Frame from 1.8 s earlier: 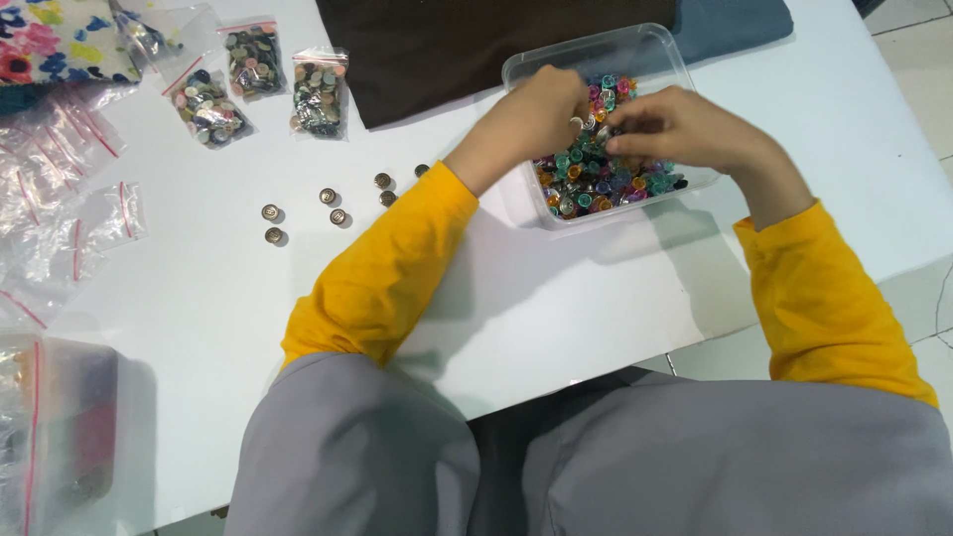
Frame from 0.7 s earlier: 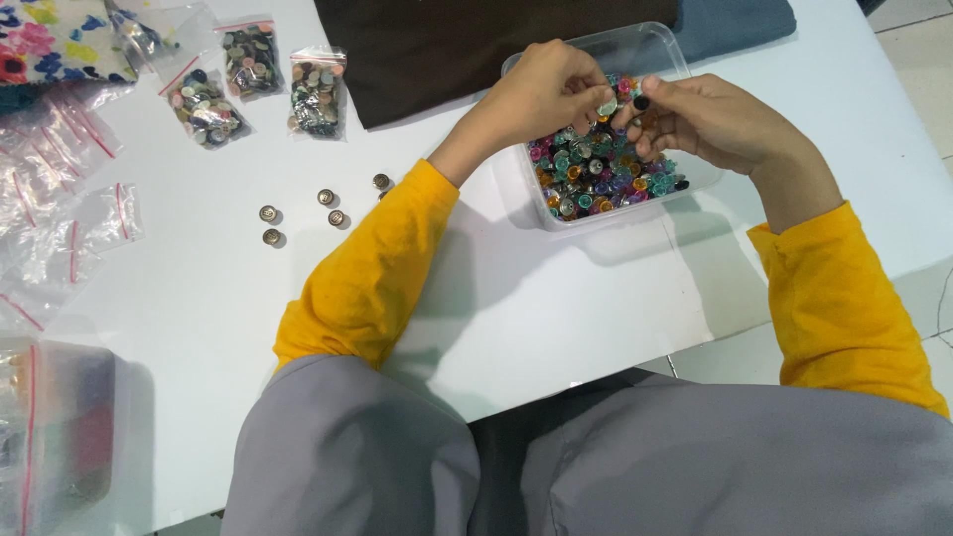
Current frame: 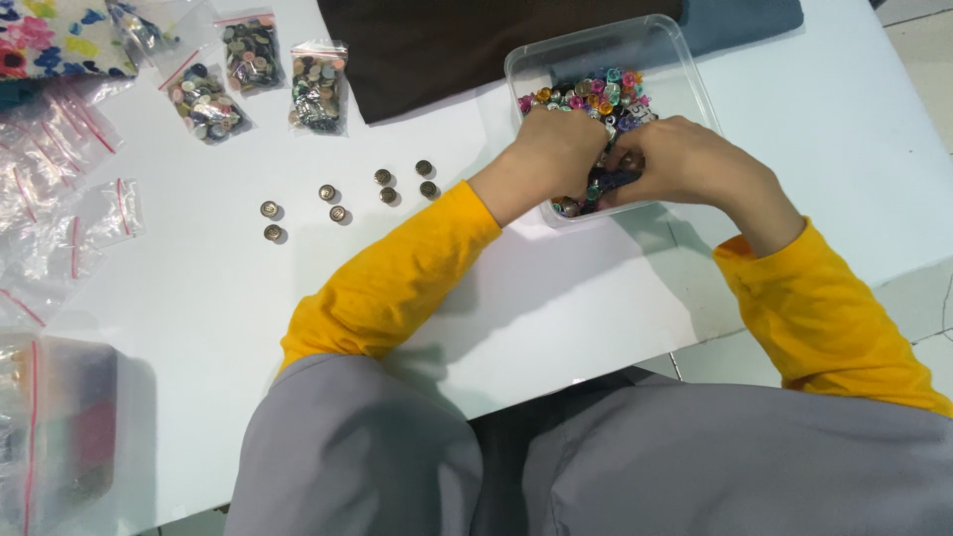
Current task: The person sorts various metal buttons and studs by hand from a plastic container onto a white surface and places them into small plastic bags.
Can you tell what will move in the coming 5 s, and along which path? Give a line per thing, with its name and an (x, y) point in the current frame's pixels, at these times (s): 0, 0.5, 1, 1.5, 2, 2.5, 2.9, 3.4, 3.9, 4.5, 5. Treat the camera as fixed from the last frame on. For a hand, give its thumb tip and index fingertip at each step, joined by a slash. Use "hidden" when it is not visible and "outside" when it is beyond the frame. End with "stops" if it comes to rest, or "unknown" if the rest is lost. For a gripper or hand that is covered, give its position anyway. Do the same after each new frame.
round metal button: hidden hidden hidden hidden hidden hidden hidden hidden (532, 68) (496, 118) hidden
round metal button: hidden hidden hidden hidden hidden hidden hidden hidden hidden (548, 66) (569, 65)
left hand: (573, 181)/(581, 165) (567, 125)/(581, 126) (607, 142)/(597, 124) (617, 124)/(613, 122) (562, 101)/(581, 75) (575, 150)/(573, 120) (591, 86)/(590, 95) (578, 87)/(587, 92) (523, 71)/(542, 62) (504, 130)/(495, 117) (565, 101)/(583, 105)
right hand: (602, 207)/(613, 175) (606, 147)/(616, 147) (625, 110)/(634, 146) (634, 104)/(623, 141) (655, 98)/(635, 98) (637, 128)/(607, 93) (642, 129)/(620, 112) (646, 113)/(610, 85) (583, 77)/(574, 68) (552, 61)/(536, 56) (626, 109)/(621, 112)

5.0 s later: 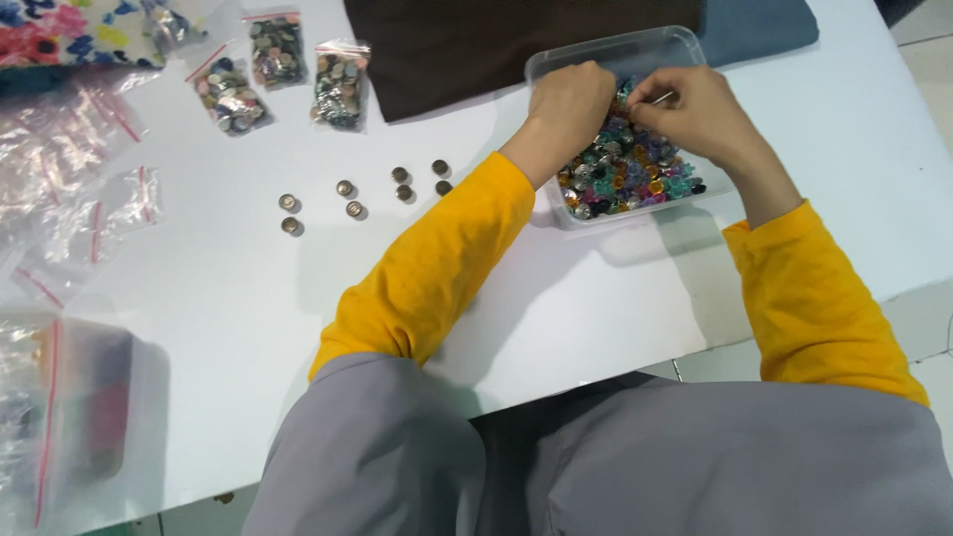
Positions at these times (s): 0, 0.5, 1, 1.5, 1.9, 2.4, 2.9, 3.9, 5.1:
small clear zip bag: hidden hidden hidden hidden hidden hidden hidden (181, 155) (253, 122)
round metal button: (578, 65) (600, 64) (620, 63) (312, 114) (226, 185) (239, 202) (228, 212) hidden hidden
left hand: (575, 103)/(593, 107) (602, 58)/(619, 59) (563, 69)/(583, 63) (303, 143)/(301, 129) (236, 221)/(246, 204) (247, 221)/(249, 220) (241, 211)/(225, 188) (186, 167)/(181, 162) (270, 135)/(231, 121)
right hand: (636, 111)/(631, 113) (640, 89)/(634, 90) (620, 71)/(609, 61) (326, 132)/(318, 99) (253, 190)/(244, 177) (263, 196)/(241, 182) (249, 196)/(224, 184) (172, 162)/(195, 171) (252, 94)/(255, 100)

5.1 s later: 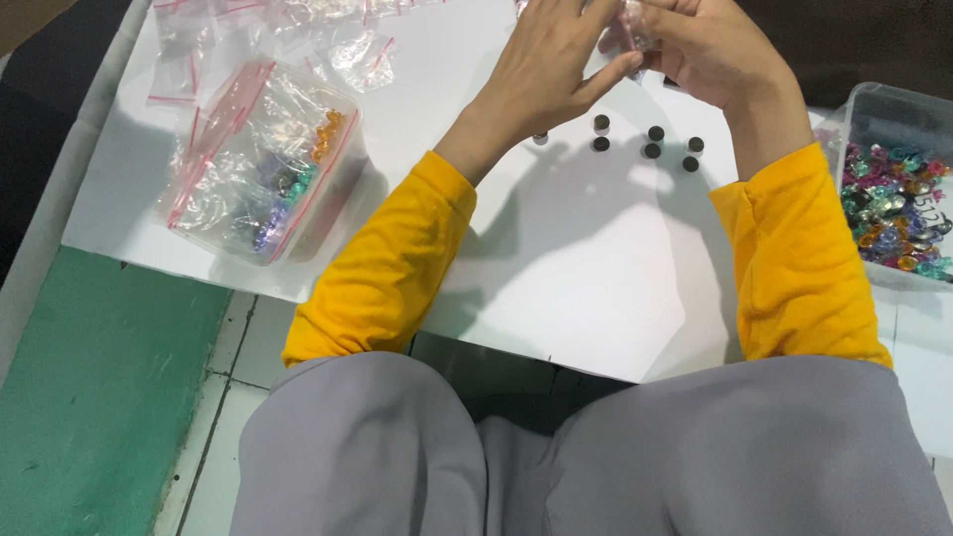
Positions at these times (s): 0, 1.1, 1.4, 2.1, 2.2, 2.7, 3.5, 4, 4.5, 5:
small clear zip bag: (622, 36) (618, 30) (608, 41) (487, 11) (473, 9) (469, 69) (507, 92) (479, 63) (500, 90) (500, 79)
left hand: (639, 53)/(617, 26) (611, 59)/outside (606, 80)/(612, 1) outside outside (455, 10)/(504, 19) (506, 40)/(559, 63) (463, 8)/(520, 13) (496, 47)/(542, 64) (492, 31)/(550, 40)
right hand: (631, 12)/(630, 18) (613, 51)/(620, 60) (598, 51)/(594, 28) (558, 48)/(556, 38) (520, 109)/(512, 83) (525, 99)/(506, 96) (557, 20)/(545, 21) (433, 220)/(429, 206) (538, 26)/(546, 20) (578, 24)/(561, 29)

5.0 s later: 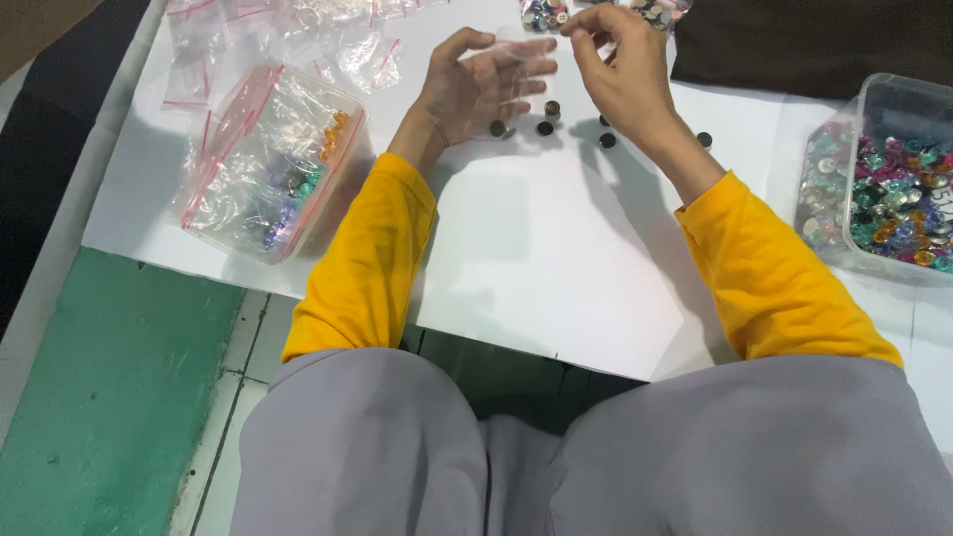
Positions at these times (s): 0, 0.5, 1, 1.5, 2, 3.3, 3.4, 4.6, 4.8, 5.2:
small clear zip bag: (503, 86) (484, 79) (538, 108) (522, 82) (595, 130) (610, 128) (611, 132) (609, 102) (612, 118) (613, 137)
round metal button: (660, 150) (660, 150) (660, 150) (660, 150) (660, 150) (692, 76) hidden hidden hidden hidden
left hand: (494, 40)/(554, 47) (474, 35)/(526, 30) (535, 66)/(593, 84) (505, 36)/(558, 34) (607, 94)/(648, 115) (613, 88)/(665, 103) (620, 97)/(657, 110) (596, 53)/(651, 56) (604, 69)/(666, 79) (615, 97)/(657, 121)
right hand: (581, 30)/(564, 35) (544, 112)/(535, 107) (558, 71)/(565, 38) (599, 157)/(595, 155) (618, 94)/(632, 93) (671, 88)/(679, 65) (654, 103)/(659, 85) (698, 153)/(690, 153) (677, 137)/(677, 123) (641, 91)/(640, 83)

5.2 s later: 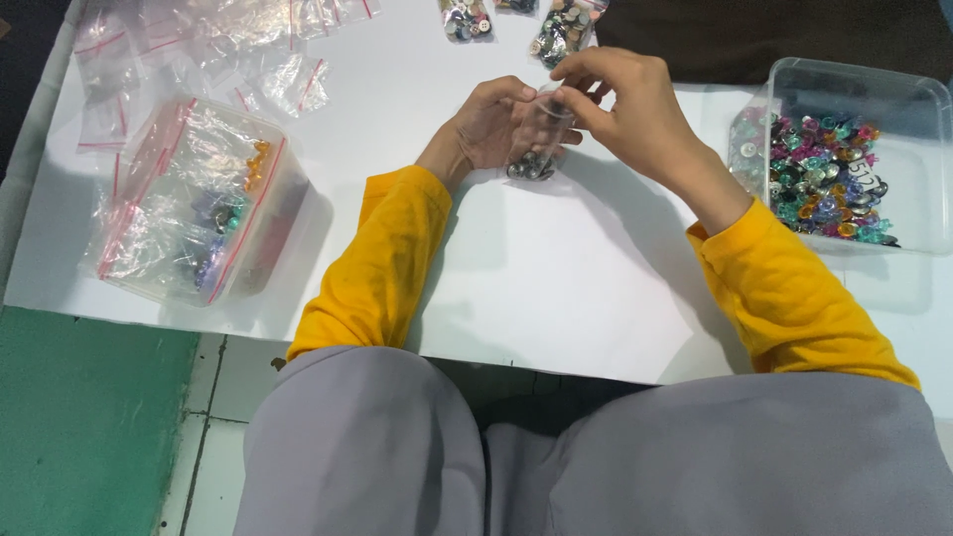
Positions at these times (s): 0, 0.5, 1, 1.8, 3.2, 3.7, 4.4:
small clear zip bag: (539, 136) (528, 95) (543, 72) (542, 83) (549, 86) (559, 93) (574, 86)
left hand: (535, 97)/(582, 116) (498, 44)/(558, 36) (541, 84)/(540, 82) (535, 108)/(536, 79) (542, 114)/(541, 101) (545, 126)/(540, 108) (539, 119)/(546, 121)
right hand: (557, 89)/(555, 81) (545, 118)/(554, 99) (543, 87)/(546, 74) (553, 116)/(552, 101) (547, 118)/(551, 109) (550, 106)/(552, 104) (559, 95)/(553, 90)

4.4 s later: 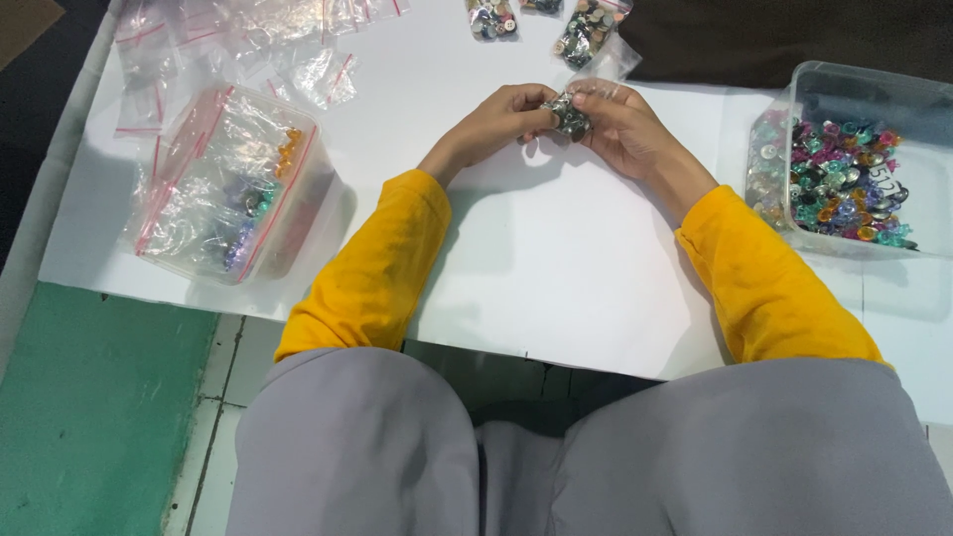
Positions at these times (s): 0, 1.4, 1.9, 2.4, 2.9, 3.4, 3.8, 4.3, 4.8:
small clear zip bag: (590, 89) (586, 99) (564, 87) (563, 89) (562, 93) (561, 93) (562, 95) (558, 102) (550, 118)
left hand: (554, 121)/(561, 122) (564, 113)/(566, 106) (549, 104)/(550, 106) (549, 104)/(548, 103) (547, 104)/(549, 105) (550, 105)/(547, 97) (553, 106)/(555, 91) (553, 111)/(557, 95) (547, 91)/(550, 93)
right hand: (574, 98)/(568, 92) (568, 107)/(562, 101) (566, 115)/(574, 102) (573, 96)/(566, 98) (568, 99)/(569, 107) (568, 101)/(568, 95) (569, 99)/(576, 90) (572, 105)/(574, 99) (568, 111)/(573, 107)

